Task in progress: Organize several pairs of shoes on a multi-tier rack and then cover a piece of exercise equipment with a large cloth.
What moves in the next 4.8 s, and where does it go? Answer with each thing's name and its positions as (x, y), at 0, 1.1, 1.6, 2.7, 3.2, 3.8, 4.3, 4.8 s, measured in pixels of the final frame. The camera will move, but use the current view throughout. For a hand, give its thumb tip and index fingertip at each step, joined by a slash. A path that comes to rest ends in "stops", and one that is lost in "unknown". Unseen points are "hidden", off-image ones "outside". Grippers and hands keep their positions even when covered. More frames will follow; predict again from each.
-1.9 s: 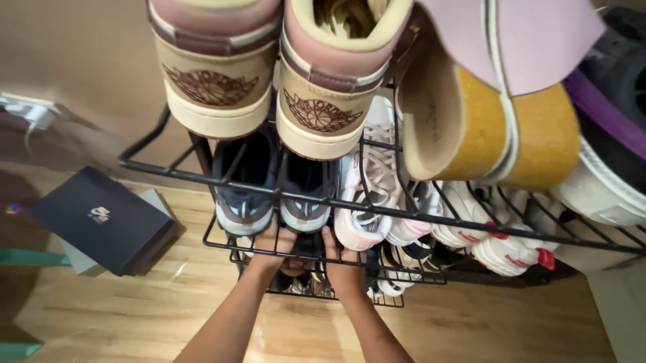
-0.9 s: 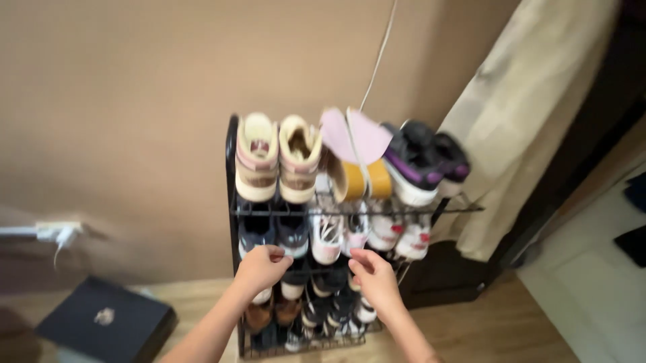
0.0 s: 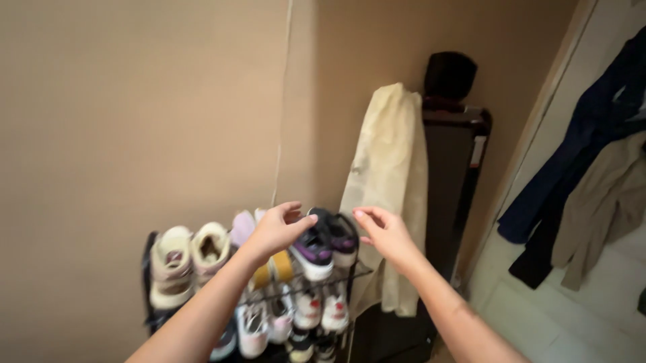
large cream cloth: (389, 187) (389, 187) (383, 162) (441, 127) (415, 179) (389, 207) (396, 213) (401, 223)
left hand: (312, 221)/(299, 207) (365, 142)/(349, 133) (371, 139)/(346, 132) (408, 132)/(419, 89) (402, 128)/(406, 113) (401, 147)/(410, 143) (416, 179)/(403, 156) (388, 161)/(393, 155)
right hand: (359, 215)/(353, 214) (396, 136)/(393, 135) (394, 133)/(412, 123) (479, 53)/(464, 51) (435, 122)/(426, 127) (401, 161)/(407, 133) (417, 162)/(410, 161) (432, 200)/(427, 193)

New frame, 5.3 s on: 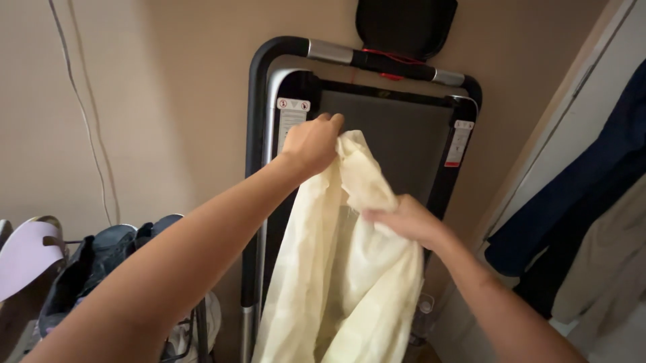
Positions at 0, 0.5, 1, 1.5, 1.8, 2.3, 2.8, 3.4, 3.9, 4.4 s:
large cream cloth: (341, 257) (338, 278) (202, 256) (175, 236) (161, 228) (65, 224) outside outside outside outside
left hand: (329, 140)/(332, 126) (346, 202)/(328, 230) (225, 123)/(260, 158) (212, 150)/(224, 159) (201, 144)/(212, 145) (140, 148)/(152, 159) (22, 147)/(40, 148) outside outside outside
right hand: (369, 210)/(369, 201) (366, 177)/(354, 180) (221, 174)/(224, 164) (224, 191)/(221, 172) (215, 235)/(226, 191) (130, 288)/(143, 265) outside outside outside outside

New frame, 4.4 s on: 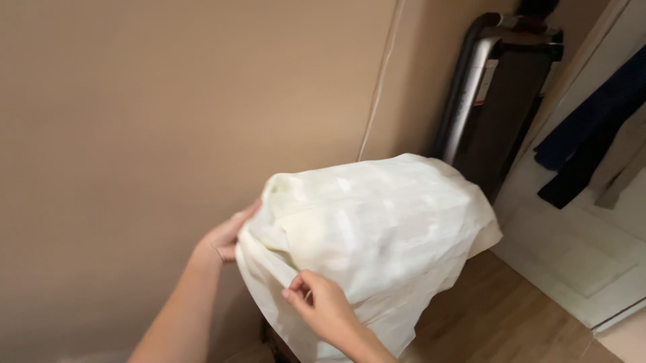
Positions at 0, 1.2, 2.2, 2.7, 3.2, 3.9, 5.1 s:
large cream cloth: (363, 242) (361, 246) (363, 224) (346, 208) (366, 237) (398, 225) (387, 237)
left hand: (259, 202)/(279, 210) (263, 230)/(278, 227) (268, 189)/(269, 195) (246, 205)/(246, 207) (268, 204)/(254, 218) (327, 175)/(305, 171) (277, 204)/(249, 208)
right hand: (285, 294)/(294, 292) (463, 252)/(457, 262) (304, 197)/(303, 177) (304, 135)/(303, 133) (362, 179)/(360, 177) (424, 152)/(420, 144) (426, 160)/(420, 158)

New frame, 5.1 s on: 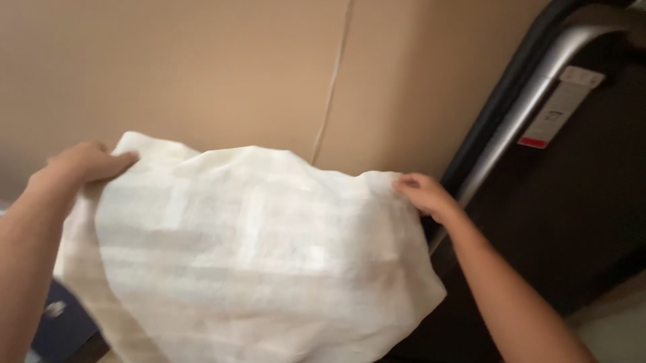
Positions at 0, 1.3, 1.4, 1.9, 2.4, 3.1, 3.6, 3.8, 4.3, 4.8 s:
large cream cloth: (257, 252) (274, 245) (274, 254) (264, 267) (258, 257) (248, 268) (270, 260) (253, 260) (252, 247) (260, 255)
left hand: (141, 158)/(122, 153) (128, 275)/(101, 246) (132, 287)/(102, 264) (140, 339)/(158, 324) (121, 316)/(168, 329) (129, 279)/(98, 256) (137, 267)/(110, 233) (143, 259)/(108, 232) (131, 234)/(139, 221) (134, 219)/(108, 209)
right hand: (395, 183)/(400, 180) (394, 271)/(406, 265) (381, 275)/(387, 273) (222, 300)/(251, 302) (174, 326)/(180, 321) (376, 278)/(411, 268) (430, 300)/(435, 292) (391, 305)/(396, 290) (363, 241)/(373, 232) (392, 248)/(397, 242)

